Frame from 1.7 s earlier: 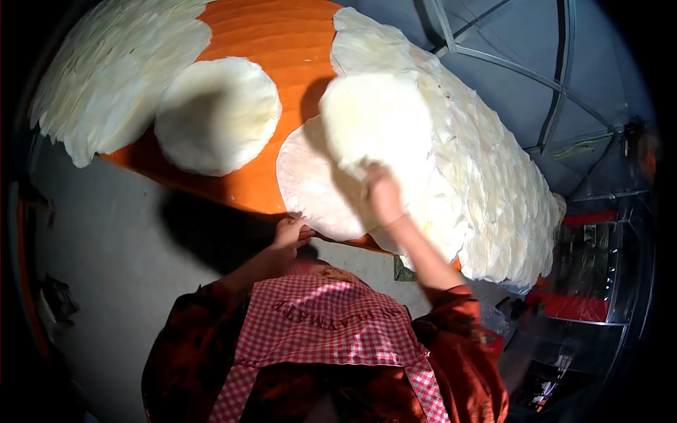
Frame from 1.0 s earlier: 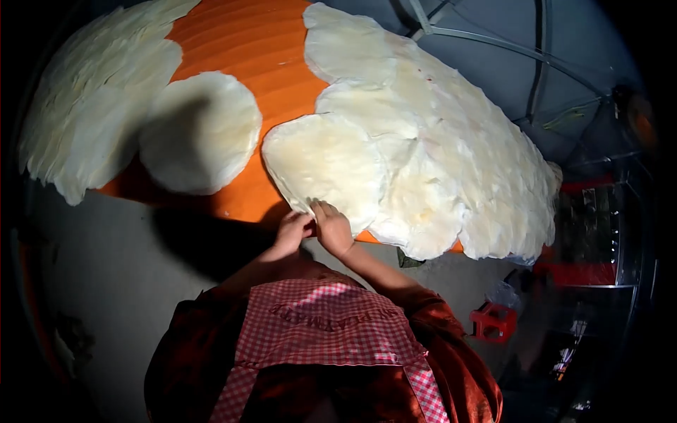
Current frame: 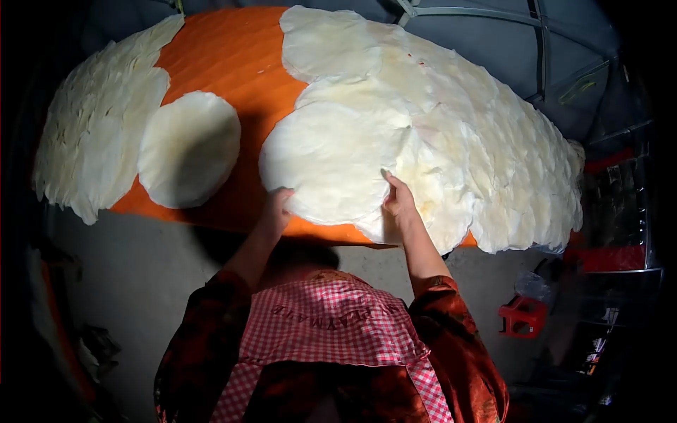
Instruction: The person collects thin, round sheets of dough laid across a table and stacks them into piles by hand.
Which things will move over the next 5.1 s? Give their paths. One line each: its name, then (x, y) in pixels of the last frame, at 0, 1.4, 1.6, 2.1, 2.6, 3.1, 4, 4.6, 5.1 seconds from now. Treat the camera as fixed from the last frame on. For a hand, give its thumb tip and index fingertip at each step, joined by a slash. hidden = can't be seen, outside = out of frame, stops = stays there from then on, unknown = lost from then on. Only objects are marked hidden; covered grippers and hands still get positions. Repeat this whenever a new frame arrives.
stack of round dough sheets: (189, 149) (189, 149) (189, 149) (189, 149) (188, 150) (187, 150) (209, 143) (220, 151) (225, 153)
bunch of round dough sheets: (330, 164) (336, 178) (336, 180) (187, 101) (182, 147) (185, 145) hidden hidden hidden
left hand: (292, 206)/(292, 193) (283, 198)/(280, 194) (290, 201)/(284, 189) (131, 125)/(130, 118) (149, 180)/(137, 172) (151, 176)/(138, 176) (171, 175)/(156, 160) (102, 179)/(106, 179) (109, 178)/(104, 176)
right hand: (383, 174)/(378, 172) (390, 170)/(399, 168) (391, 178)/(392, 169) (261, 106)/(265, 91) (220, 145)/(224, 143) (227, 142)/(245, 136) (266, 143)/(274, 142) (272, 135)/(287, 125) (282, 140)/(289, 136)

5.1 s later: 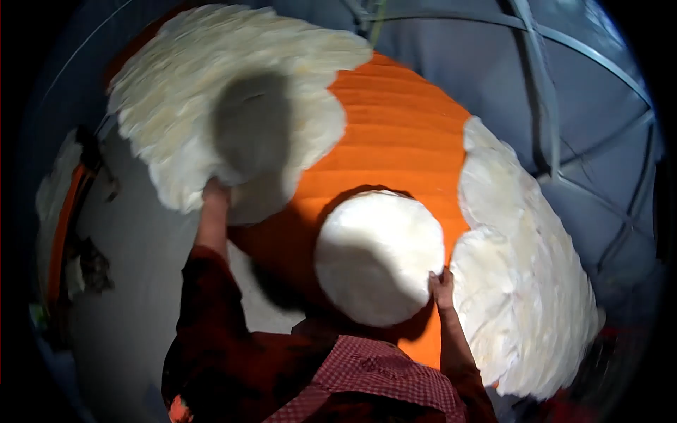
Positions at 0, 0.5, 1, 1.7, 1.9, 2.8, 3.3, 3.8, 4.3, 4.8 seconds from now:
stack of round dough sheets: (380, 258) (401, 247) stops
bunch of round dough sheets: (492, 190) (492, 190) (489, 196) (494, 198) (502, 195) (505, 260) (472, 300) (463, 302) (458, 290) (452, 288)
left hand: (223, 186)/(216, 176) (357, 237)/(353, 235) (454, 268)/(453, 264) (475, 205)/(473, 206) (495, 188)/(491, 189) (442, 315)/(435, 308) (427, 324)/(422, 324) (431, 321)/(431, 319) (425, 312)/(423, 308) (418, 315)/(419, 306)
right hand: (431, 275)/(437, 272) (469, 250)/(472, 243) (487, 206)/(486, 203) (486, 223)/(488, 215) (491, 214)/(503, 200) (525, 286)/(524, 274) (454, 332)/(461, 321) (437, 332)/(446, 319) (432, 320)/(438, 307) (424, 313)/(428, 303)

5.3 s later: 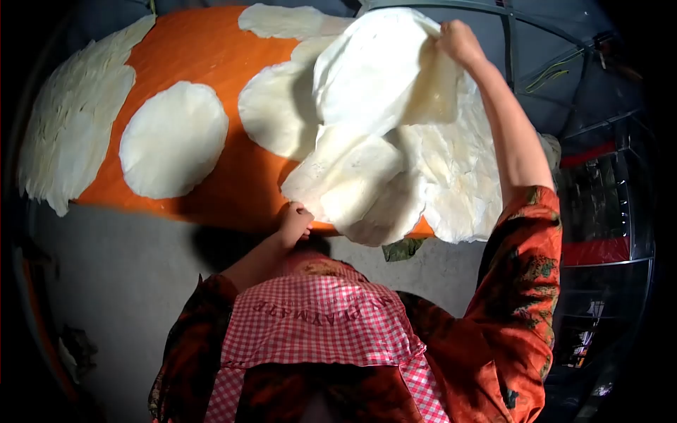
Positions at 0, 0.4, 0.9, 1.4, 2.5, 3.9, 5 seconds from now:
bunch of round dough sheets: (383, 74) (452, 28) (356, 157) (350, 164) (305, 91) (330, 145) (325, 138)
left hand: (312, 213)/(307, 208) (315, 214)/(309, 211) (304, 215)/(300, 215) (311, 206)/(316, 206) (250, 177)/(285, 179) (285, 168)/(290, 160) (278, 168)/(286, 168)
right hand: (441, 36)/(438, 30) outside/(520, 3) (348, 201)/(346, 191) (331, 221)/(331, 196) (396, 87)/(390, 76) (367, 187)/(368, 191) (300, 166)/(305, 159)

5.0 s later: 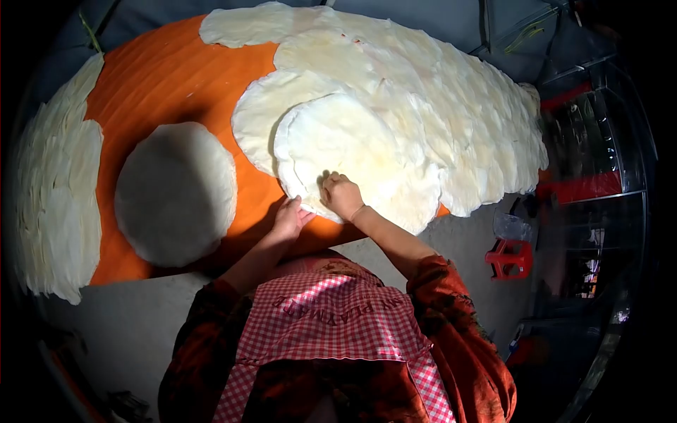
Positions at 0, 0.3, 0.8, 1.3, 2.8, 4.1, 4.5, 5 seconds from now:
bunch of round dough sheets: (338, 157) (339, 154) (344, 154) (350, 154) (360, 169) (203, 158) (168, 198) (147, 194)
left hand: (299, 197)/(304, 194) (300, 198)/(305, 194) (307, 199)/(310, 192) (312, 190)/(311, 185) (319, 178)/(320, 176) (143, 220)/(140, 196) (144, 251)/(142, 240) (145, 248)/(120, 241)
right hand: (322, 192)/(325, 183) (309, 186)/(311, 175) (316, 206)/(320, 195) (390, 191)/(393, 194) (401, 201)/(404, 189) (292, 101)/(292, 79) (209, 166)/(212, 159) (183, 154)/(173, 132)

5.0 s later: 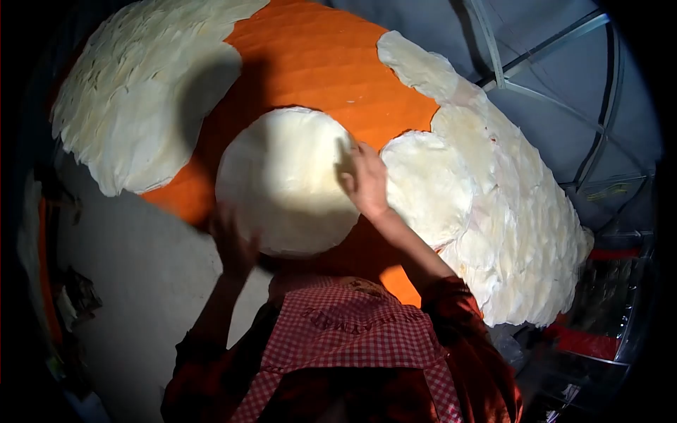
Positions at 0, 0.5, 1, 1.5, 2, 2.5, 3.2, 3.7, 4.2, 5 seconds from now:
bunch of round dough sheets: (417, 63) (417, 63) (417, 63) (417, 63) (417, 63) (419, 68) (455, 91) (446, 76) (480, 92) (570, 129)
left hand: (257, 227)/(236, 206) (236, 225)/(241, 224) (269, 232)/(266, 222) (301, 237)/(290, 216) (307, 237)/(301, 215) (385, 128)/(381, 117) (375, 125)/(373, 107) (372, 125)/(371, 109) (373, 125)/(372, 111) (415, 141)/(411, 140)
right hand: (348, 171)/(355, 147) (312, 159)/(314, 134) (313, 158)/(314, 134) (316, 149)/(316, 130) (355, 89)/(348, 90) (440, 86)/(445, 89) (471, 96)/(471, 97) (459, 82)/(458, 81) (487, 110)/(488, 111) (546, 158)/(540, 152)

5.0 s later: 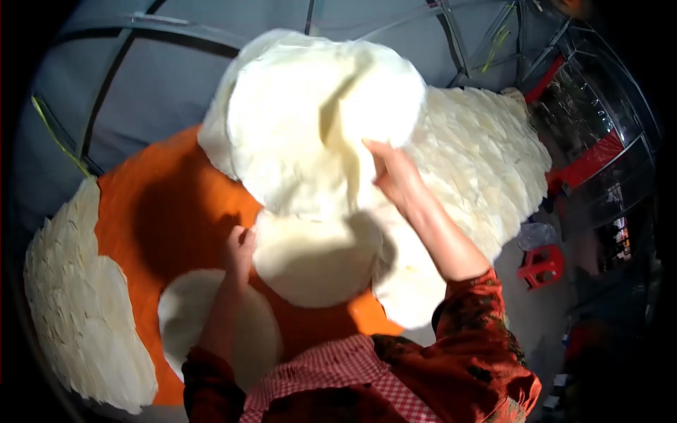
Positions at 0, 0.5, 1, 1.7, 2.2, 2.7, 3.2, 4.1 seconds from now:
bunch of round dough sheets: (312, 125) (359, 296) (377, 279) (437, 361) (437, 361) (365, 278) (351, 309) (307, 278)
thin torn dough sheet: hidden hidden hidden (458, 96) (407, 230) (461, 187) (367, 255) (359, 281)
left hand: (253, 237)/(253, 235) (341, 334)/(343, 324) (361, 324)/(353, 315) (335, 320)/(318, 324) (369, 248)/(361, 245) (361, 323)/(355, 317) (341, 338)/(336, 330) (369, 338)/(357, 327)
right hand: (363, 143)/(356, 137) (380, 330)/(381, 329) (378, 302)/(372, 299) (471, 59)/(467, 58) (426, 216)/(426, 216) (467, 195)/(463, 192) (385, 281)/(379, 276) (366, 261)/(366, 255)

